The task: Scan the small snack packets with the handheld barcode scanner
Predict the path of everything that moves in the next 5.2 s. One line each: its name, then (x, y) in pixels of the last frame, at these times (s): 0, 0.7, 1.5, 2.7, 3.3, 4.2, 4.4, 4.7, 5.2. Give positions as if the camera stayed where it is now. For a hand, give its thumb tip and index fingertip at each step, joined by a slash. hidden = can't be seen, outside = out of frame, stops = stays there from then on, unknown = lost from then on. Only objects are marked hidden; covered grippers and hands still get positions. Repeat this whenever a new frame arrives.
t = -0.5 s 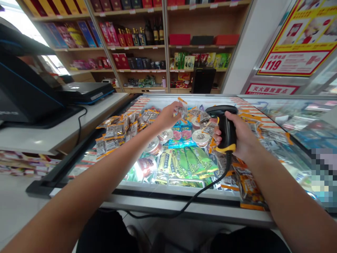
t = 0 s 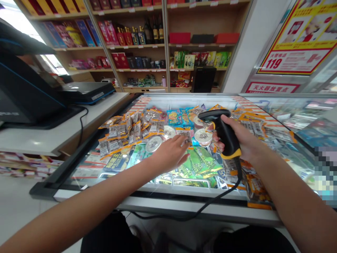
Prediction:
black and yellow barcode scanner: (224, 131) (217, 140) (237, 122) (219, 142) (221, 136) (235, 123) (235, 123) (234, 123) (224, 135)
orange-edged clear snack packet: hidden (195, 113) hidden (179, 132) (177, 132) (160, 120) (159, 118) (158, 122) (158, 122)
orange-edged clear snack packet: hidden hidden hidden hidden hidden (199, 118) (199, 118) (199, 118) (186, 123)
left hand: (189, 154)/(192, 145) (196, 163)/(195, 147) unknown
right hand: (219, 117)/(211, 128) (208, 125)/(208, 142) (237, 108)/(226, 116) (209, 129)/(205, 144) (214, 122)/(210, 136) (232, 110)/(221, 115) (232, 110)/(222, 114) (231, 111)/(222, 118) (215, 122)/(212, 134)

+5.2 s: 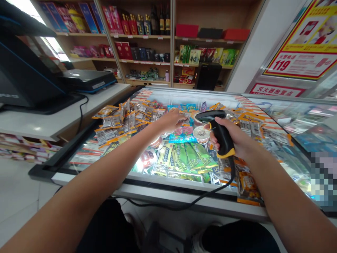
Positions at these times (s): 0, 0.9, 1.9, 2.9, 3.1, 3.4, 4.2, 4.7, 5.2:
black and yellow barcode scanner: (220, 131) (222, 125) (242, 117) (212, 134) (215, 131) (242, 116) (223, 133) (220, 134) (233, 123)
orange-edged clear snack packet: (185, 117) (163, 113) (158, 111) (158, 111) (158, 111) (158, 111) hidden hidden hidden
orange-edged clear snack packet: hidden hidden (200, 122) (184, 130) (180, 129) (158, 118) hidden hidden hidden
orange-edged clear snack packet: hidden hidden hidden hidden hidden (204, 118) (188, 123) (185, 124) (157, 114)
left hand: (183, 123)/(187, 120) (174, 121)/(173, 118) (197, 139)/(202, 132) (197, 168)/(194, 142) (194, 157)/(189, 135) (180, 135)/(171, 128) (185, 129)/(187, 127) (182, 129)/(185, 124) (166, 123)/(163, 124)
right hand: (213, 118)/(209, 130) (220, 112)/(213, 121) (243, 103)/(231, 111) (206, 120)/(201, 134) (211, 116)/(207, 129) (243, 104)/(230, 110) (215, 120)/(212, 131) (213, 122)/(210, 134) (229, 110)/(219, 119)

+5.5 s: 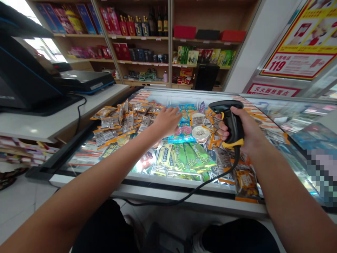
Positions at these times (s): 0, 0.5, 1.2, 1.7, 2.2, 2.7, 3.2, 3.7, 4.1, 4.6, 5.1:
black and yellow barcode scanner: (232, 122) (223, 128) (219, 130) (236, 119) (235, 120) (223, 128) (222, 128) (225, 126) (228, 124) (233, 121) (222, 136)
orange-edged clear snack packet: (199, 121) (188, 123) (182, 121) (159, 115) (164, 124) (164, 124) (164, 124) (164, 124) (164, 124) (164, 124) hidden
orange-edged clear snack packet: hidden hidden hidden hidden (206, 134) (189, 130) (187, 131) (149, 147) (111, 148) (100, 165) (100, 165)
orange-edged clear snack packet: hidden hidden hidden hidden hidden hidden hidden (204, 126) (204, 126) (210, 124) (182, 130)
left hand: (177, 125)/(181, 118) (185, 127)/(189, 124) (180, 126)/(179, 123) (170, 124)/(169, 117) (202, 137)/(208, 127) (191, 149)/(191, 140) (193, 150)/(194, 139) (154, 170)/(154, 161) (120, 161)/(113, 157) (205, 138)/(210, 126) (182, 132)/(184, 130)
right hand: (229, 108)/(218, 117) (218, 116)/(212, 127) (213, 118)/(208, 129) (233, 106)/(221, 112) (232, 107)/(220, 111) (218, 115)/(212, 125) (216, 115)/(210, 126) (221, 113)/(213, 122) (224, 111)/(215, 119) (233, 109)/(221, 117) (215, 121)/(211, 133)

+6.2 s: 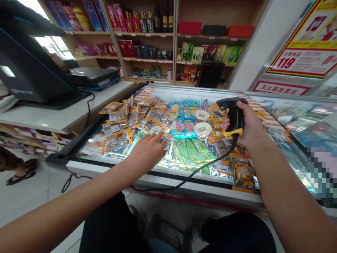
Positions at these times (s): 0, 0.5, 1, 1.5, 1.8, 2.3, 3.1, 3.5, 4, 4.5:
black and yellow barcode scanner: (235, 115) (240, 113) (240, 113) (238, 114) (232, 116) (220, 132) (235, 116) (239, 114) (243, 112) (234, 117)
orange-edged clear snack packet: (164, 139) (121, 140) (114, 142) stops
orange-edged clear snack packet: hidden hidden (220, 130) (192, 125) (187, 122) (186, 125) (171, 141) (139, 141) (135, 143) (135, 143)
orange-edged clear snack packet: hidden hidden hidden hidden hidden hidden hidden hidden (218, 120) (206, 128)
left hand: (164, 149)/(164, 147) (144, 152)/(146, 148) (211, 132)/(223, 125) (191, 123)/(191, 123) (185, 113)/(187, 108) (186, 130)/(189, 123) (168, 153)/(172, 145) (140, 152)/(149, 146) (211, 123)/(218, 116) (202, 137)/(203, 130)
right hand: (235, 102)/(226, 110) (242, 98)/(233, 108) (241, 100)/(232, 108) (239, 100)/(230, 109) (231, 103)/(223, 112) (210, 118)/(208, 132) (235, 102)/(225, 108) (242, 100)/(232, 107) (247, 97)/(235, 106) (233, 103)/(225, 111)

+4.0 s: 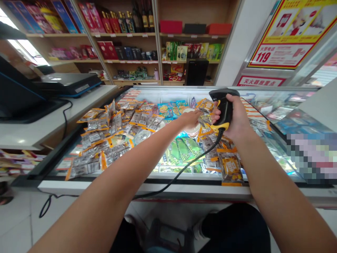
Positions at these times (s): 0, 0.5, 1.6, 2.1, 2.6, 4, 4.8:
black and yellow barcode scanner: (224, 108) (217, 113) (209, 119) (210, 118) (211, 117) (203, 130) (216, 113)
orange-edged clear snack packet: (204, 117) (193, 125) (166, 136) (121, 142) (106, 144) stops
orange-edged clear snack packet: hidden hidden hidden (185, 113) (183, 113) (175, 125) (147, 150)
left hand: (199, 121)/(204, 113) (190, 136)/(191, 129) (174, 154)/(175, 147) (124, 156)/(131, 150) (180, 123)/(177, 114) (174, 129)/(178, 123) (144, 159)/(154, 158)
right hand: (226, 92)/(217, 102) (215, 99)/(208, 107) (204, 107)/(198, 117) (205, 106)/(200, 116) (207, 105)/(201, 114) (194, 118)/(194, 131) (214, 100)/(204, 109)

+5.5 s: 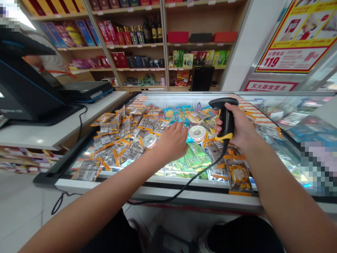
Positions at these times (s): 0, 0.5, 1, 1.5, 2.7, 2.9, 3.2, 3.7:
black and yellow barcode scanner: (226, 117) (224, 120) (210, 130) (209, 131) (233, 113) (233, 113) (229, 115) (225, 117)
orange-edged clear snack packet: hidden (199, 124) (187, 131) (187, 132) (154, 136) stops
orange-edged clear snack packet: hidden hidden hidden hidden (211, 137) (214, 138) (204, 141) (206, 136)
left hand: (185, 142)/(186, 130) (200, 134)/(200, 123) (200, 155)/(192, 134) (200, 156)/(192, 134) (191, 152)/(195, 139) (207, 146)/(213, 137) (199, 148)/(197, 142) (198, 149)/(203, 139)
right hand: (225, 104)/(215, 111) (220, 107)/(214, 115) (204, 119)/(202, 131) (203, 119)/(200, 131) (235, 97)/(223, 107) (233, 98)/(222, 108) (229, 99)/(218, 110) (224, 103)/(214, 111)

